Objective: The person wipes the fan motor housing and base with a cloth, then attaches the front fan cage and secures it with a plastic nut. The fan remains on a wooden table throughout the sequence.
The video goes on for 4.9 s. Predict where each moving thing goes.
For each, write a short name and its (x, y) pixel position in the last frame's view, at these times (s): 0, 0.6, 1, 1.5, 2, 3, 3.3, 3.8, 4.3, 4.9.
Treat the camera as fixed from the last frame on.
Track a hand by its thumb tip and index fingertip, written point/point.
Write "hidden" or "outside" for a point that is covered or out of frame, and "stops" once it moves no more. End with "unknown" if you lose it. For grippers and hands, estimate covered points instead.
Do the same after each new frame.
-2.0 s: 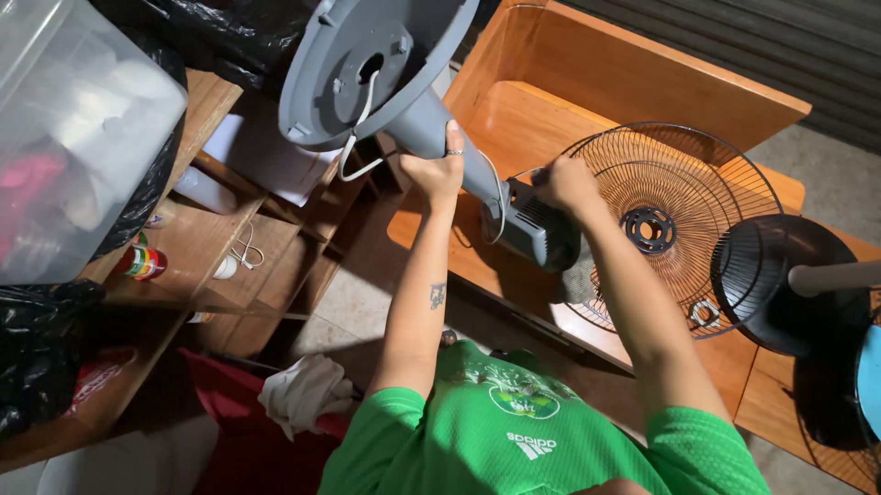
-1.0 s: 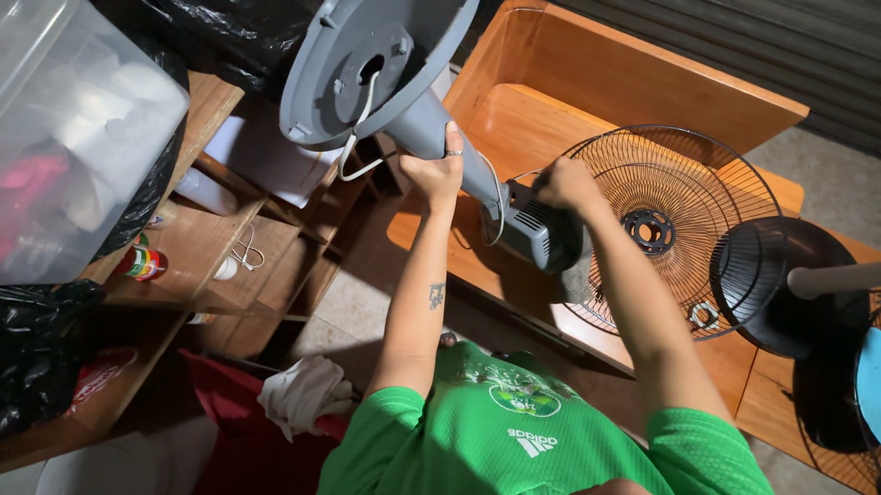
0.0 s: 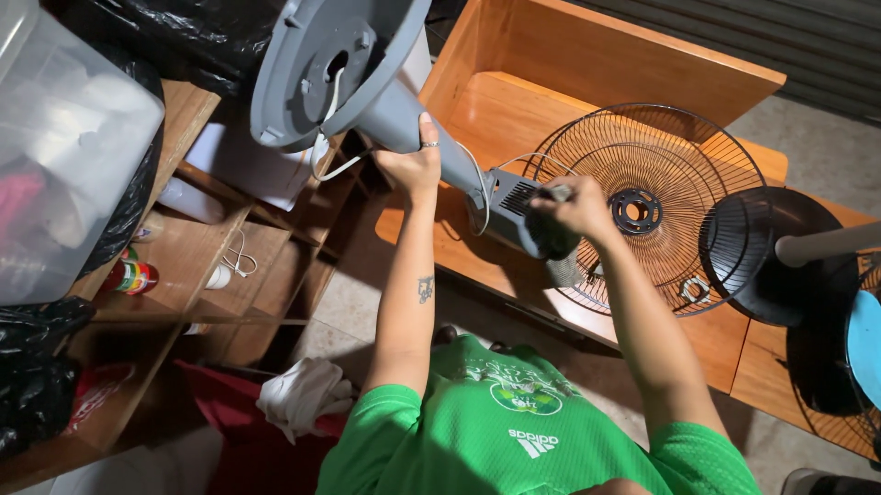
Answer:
grey cleaning cloth: (553, 234) (529, 236) (521, 232) (524, 236) (527, 238) (531, 239) (524, 238) stops
left hand: (425, 116)/(385, 108) (425, 116)/(393, 110) (424, 114)/(401, 111) (425, 115)/(401, 114) (428, 113)/(404, 114) (428, 113)/(399, 112) (428, 113)/(400, 112) (427, 111)/(400, 110) stops
right hand: (535, 203)/(542, 194) (507, 214)/(526, 206) (506, 209)/(513, 204) (523, 221)/(519, 213) (519, 213)/(522, 204) (518, 215)/(519, 202) (503, 202)/(506, 191) (503, 205)/(500, 193) (501, 205)/(499, 196) (507, 206)/(508, 197)

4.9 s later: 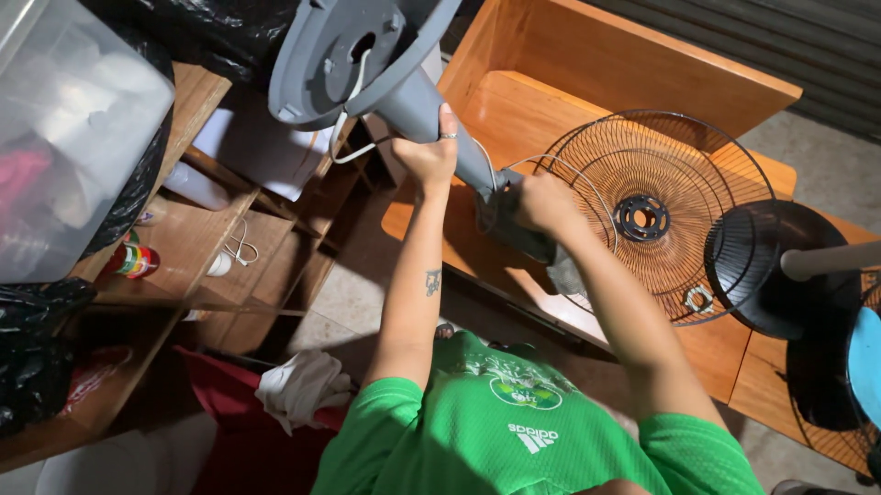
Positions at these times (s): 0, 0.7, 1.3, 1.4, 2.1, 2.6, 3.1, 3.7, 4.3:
grey cleaning cloth: (534, 238) (557, 245) (575, 246) (574, 245) (546, 244) (528, 235) (539, 238) (540, 239) (547, 242)
right hand: (519, 207)/(520, 199) (560, 224)/(537, 209) (582, 224)/(577, 222) (572, 225)/(570, 218) (533, 216)/(534, 202) (520, 211)/(525, 210) (524, 213)/(527, 197) (526, 213)/(526, 207) (533, 217)/(532, 206)

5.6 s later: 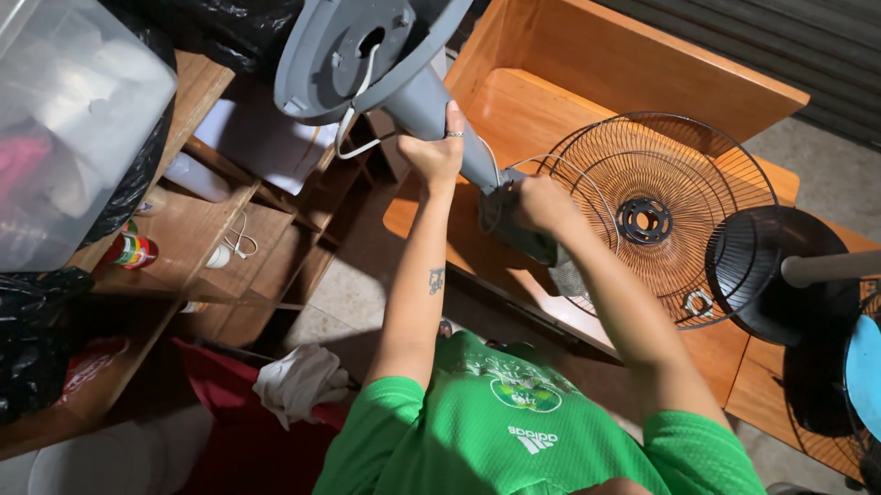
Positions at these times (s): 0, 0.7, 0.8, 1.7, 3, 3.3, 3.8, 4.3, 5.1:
grey cleaning cloth: (537, 239) (553, 242) (561, 244) (596, 237) (543, 225) (529, 202) (530, 204) (530, 199) (528, 191)
left hand: (454, 104)/(426, 102) (455, 105)/(427, 102) (455, 105)/(424, 101) (452, 108)/(422, 100) (455, 106)/(432, 105) (458, 108)/(432, 105) (457, 108)/(426, 101) (460, 107)/(425, 100) (455, 110)/(409, 96)
right hand: (522, 208)/(516, 200) (545, 215)/(535, 204) (555, 217)/(548, 209) (641, 198)/(628, 204) (552, 226)/(541, 195) (517, 190)/(508, 174) (530, 195)/(514, 185) (536, 204)/(513, 198) (522, 186)/(515, 179)

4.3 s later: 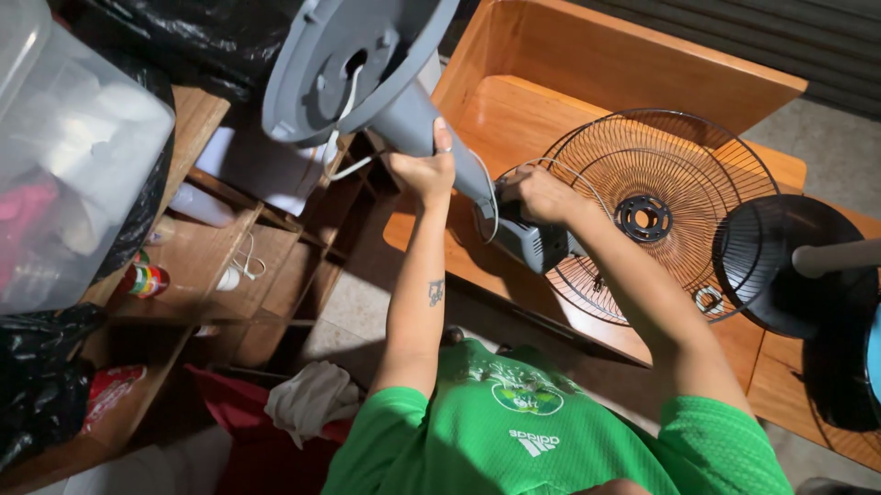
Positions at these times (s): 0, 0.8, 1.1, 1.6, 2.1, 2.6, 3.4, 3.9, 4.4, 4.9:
right hand: (527, 208)/(504, 204) (511, 191)/(505, 185) (516, 195)/(502, 188) (513, 201)/(505, 192) (510, 206)/(500, 196) (509, 203)/(502, 189) (509, 191)/(508, 171) (509, 189)/(508, 178) (511, 215)/(508, 205) (519, 187)/(514, 176)

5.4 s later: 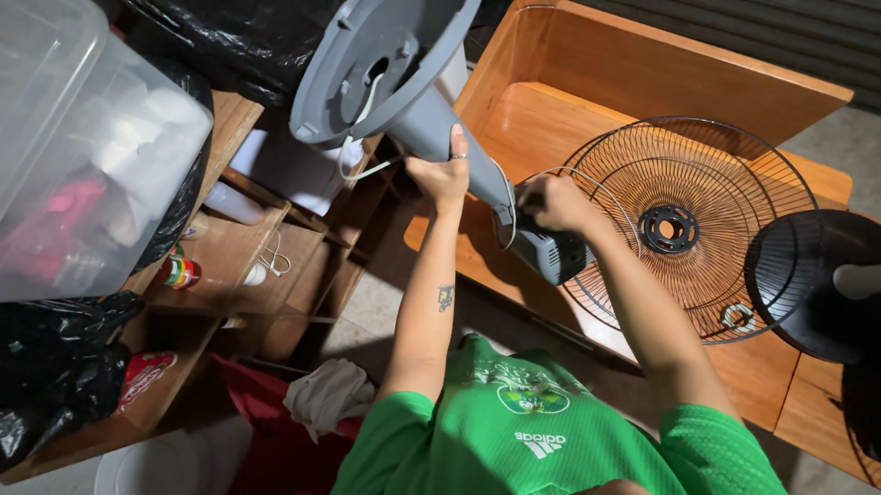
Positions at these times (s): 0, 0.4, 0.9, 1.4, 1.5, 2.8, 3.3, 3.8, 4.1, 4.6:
grey cleaning cloth: (537, 206) (560, 202) (556, 203) (556, 196) (556, 197) (550, 178) (542, 188) (528, 212) (610, 168) (541, 224)
right hand: (532, 209)/(520, 201) (506, 214)/(511, 204) (520, 203)/(523, 200) (504, 223)/(506, 220) (512, 226)/(510, 221) (515, 182)/(515, 170) (509, 196)/(504, 176) (538, 182)/(531, 168) (645, 157)/(644, 146) (522, 209)/(519, 182)

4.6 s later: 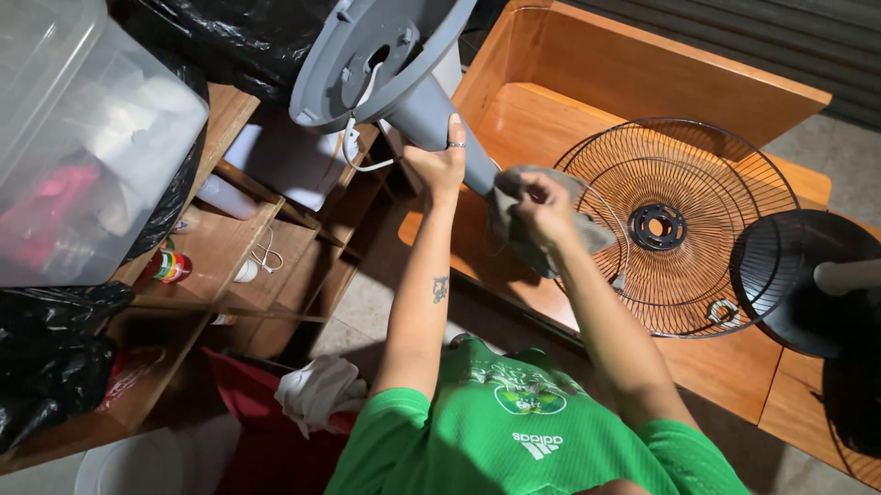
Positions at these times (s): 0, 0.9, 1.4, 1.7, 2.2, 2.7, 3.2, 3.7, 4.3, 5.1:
grey cleaning cloth: (534, 220) (531, 226) (545, 226) (648, 208) (561, 245) (544, 222) (534, 237) (547, 241) (541, 244) (565, 240)
right hand: (516, 205)/(513, 178) (475, 193)/(503, 170) (559, 184)/(558, 173) (698, 175)/(697, 170) (558, 245)/(553, 226) (525, 248)/(518, 224) (532, 252)/(523, 230) (533, 231)/(527, 202) (556, 237)/(531, 207) (540, 194)/(530, 191)

